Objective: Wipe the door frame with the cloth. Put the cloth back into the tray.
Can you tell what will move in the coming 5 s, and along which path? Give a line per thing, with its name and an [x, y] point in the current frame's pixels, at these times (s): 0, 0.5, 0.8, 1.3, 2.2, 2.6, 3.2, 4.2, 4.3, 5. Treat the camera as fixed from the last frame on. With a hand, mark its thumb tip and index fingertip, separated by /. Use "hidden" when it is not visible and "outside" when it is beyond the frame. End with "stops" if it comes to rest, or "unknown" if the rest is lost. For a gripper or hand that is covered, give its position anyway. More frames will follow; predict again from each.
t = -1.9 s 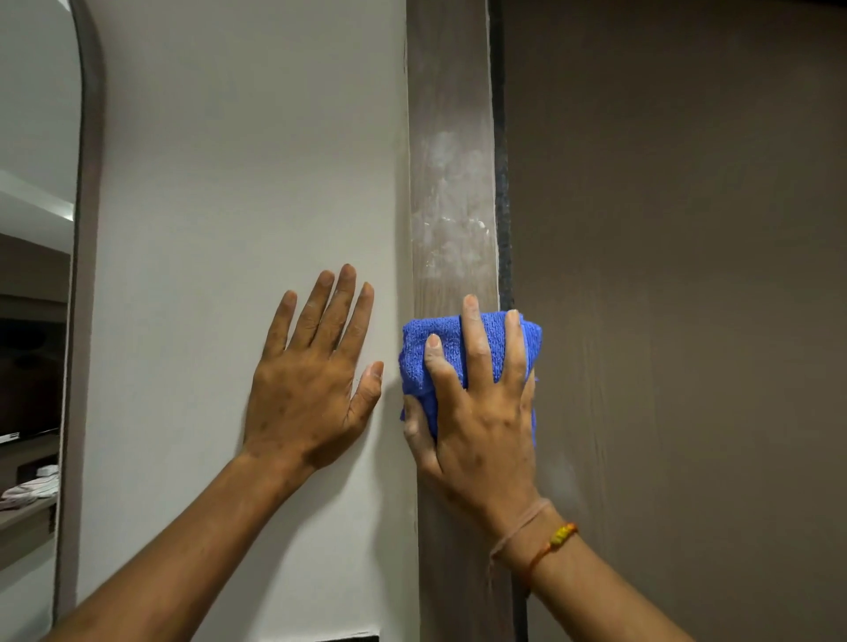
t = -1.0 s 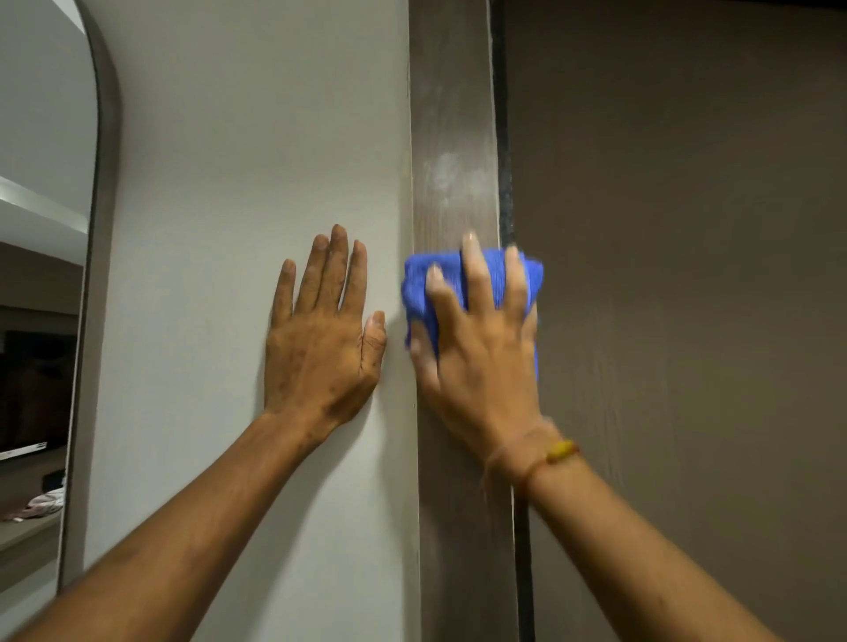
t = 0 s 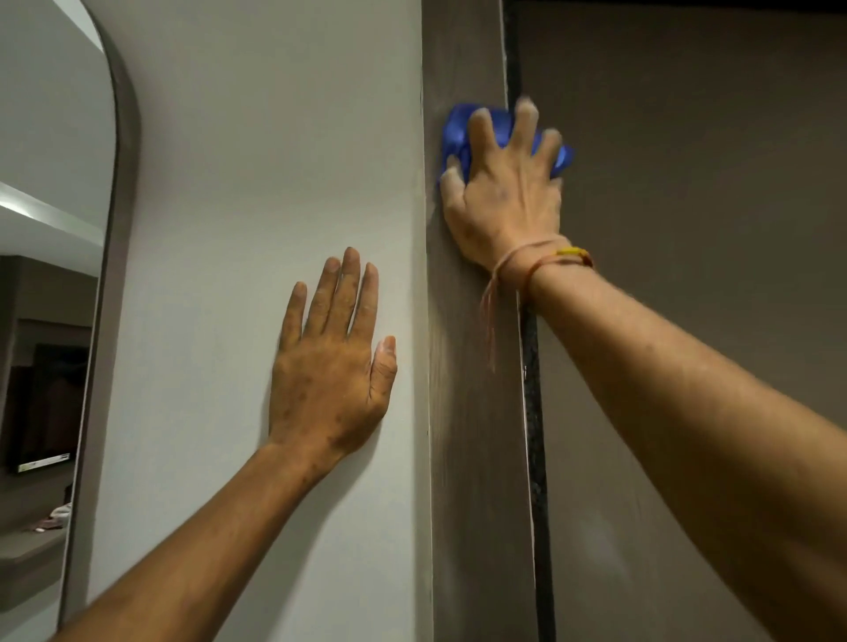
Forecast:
blue cloth: [503, 159] [517, 386] [496, 213] [497, 382] [483, 194] [492, 389] [488, 282] [698, 614] outside hidden
left hand: [388, 337]/[367, 264] [386, 337]/[365, 262] [388, 339]/[366, 265] [389, 338]/[366, 263] [387, 338]/[368, 263] [386, 338]/[366, 266] [390, 339]/[370, 268] [584, 541]/[589, 491] [765, 622]/[736, 619] unknown
right hand: [450, 169]/[471, 128] [463, 394]/[485, 343] [444, 221]/[460, 176] [440, 390]/[452, 341] [427, 201]/[441, 156] [430, 400]/[448, 353] [425, 294]/[449, 246] [680, 580]/[673, 538] outside/[798, 630] unknown

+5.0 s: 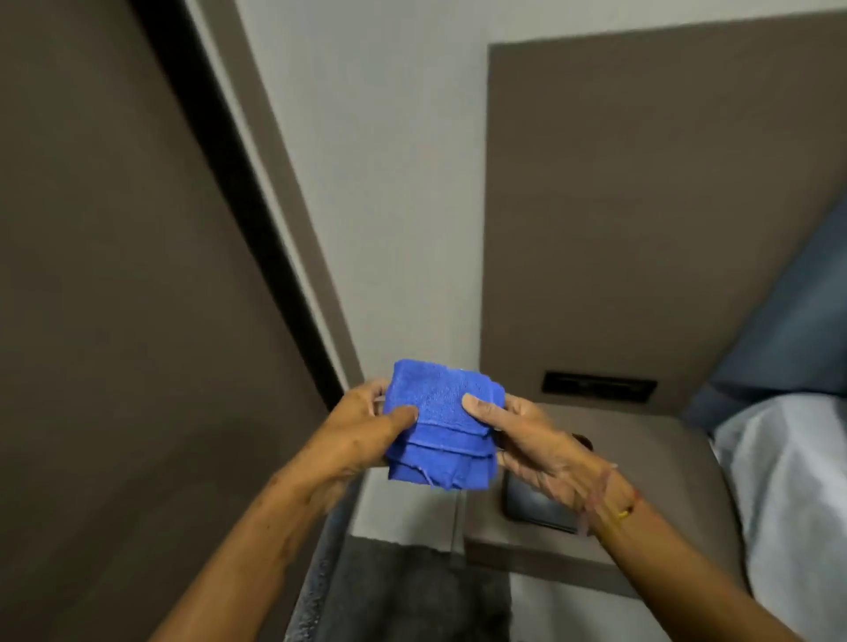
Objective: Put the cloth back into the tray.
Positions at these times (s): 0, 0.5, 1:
blue cloth: [443, 425] [550, 471] [551, 478]
left hand: [412, 409]/[416, 399] [533, 460]/[529, 457] [541, 495]/[536, 468]
right hand: [457, 405]/[446, 400] [555, 459]/[564, 463] [559, 493]/[560, 470]

